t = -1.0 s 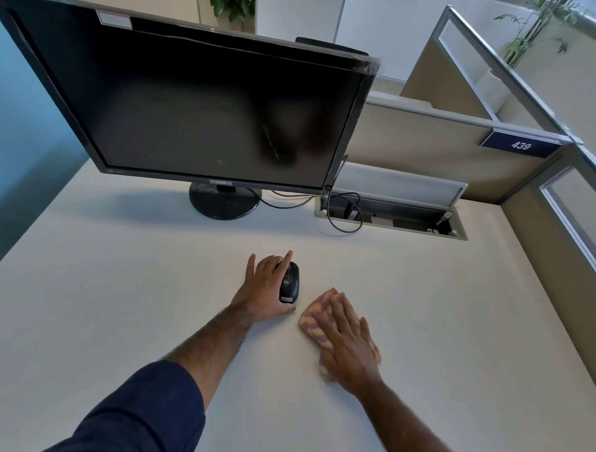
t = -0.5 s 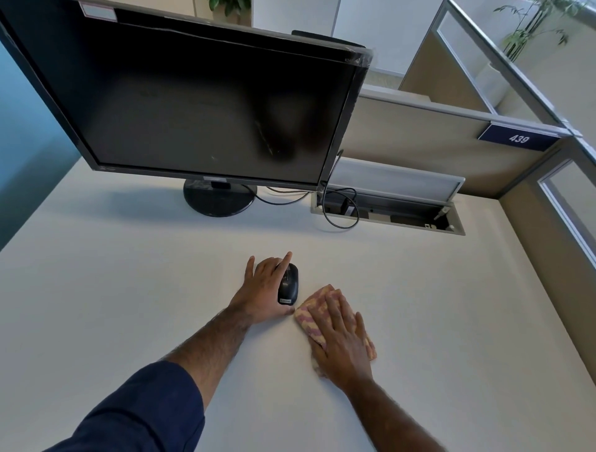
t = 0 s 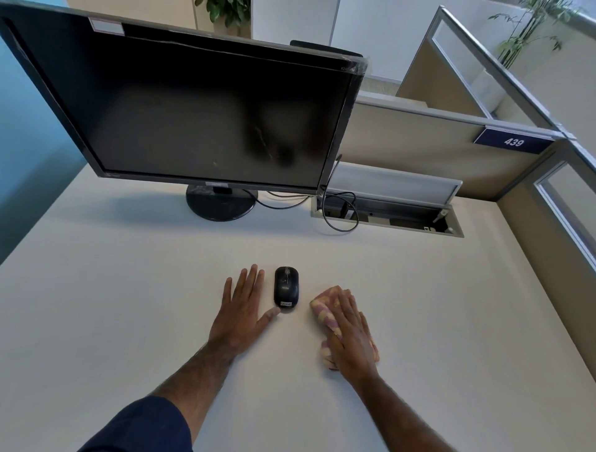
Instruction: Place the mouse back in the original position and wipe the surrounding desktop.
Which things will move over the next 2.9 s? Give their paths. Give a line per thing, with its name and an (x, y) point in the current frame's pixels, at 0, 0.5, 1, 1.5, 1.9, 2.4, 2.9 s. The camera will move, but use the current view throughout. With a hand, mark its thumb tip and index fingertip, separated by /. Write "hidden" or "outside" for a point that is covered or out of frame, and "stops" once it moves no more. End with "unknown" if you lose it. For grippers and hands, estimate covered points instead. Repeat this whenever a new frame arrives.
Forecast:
pink striped cloth: (340, 327) (340, 347) (421, 294) (441, 274) (436, 274) (439, 271) (432, 271)
left hand: (275, 307)/(259, 272) (270, 310)/(253, 279) (288, 327)/(269, 292) (375, 326)/(368, 291) (425, 282)/(418, 265) (432, 270)/(429, 245) (428, 279)/(418, 254)
right hand: (331, 329)/(333, 296) (329, 367)/(324, 326) (404, 302)/(408, 269) (426, 269)/(434, 249) (442, 274)/(447, 254) (433, 269)/(440, 247) (431, 272)/(437, 251)

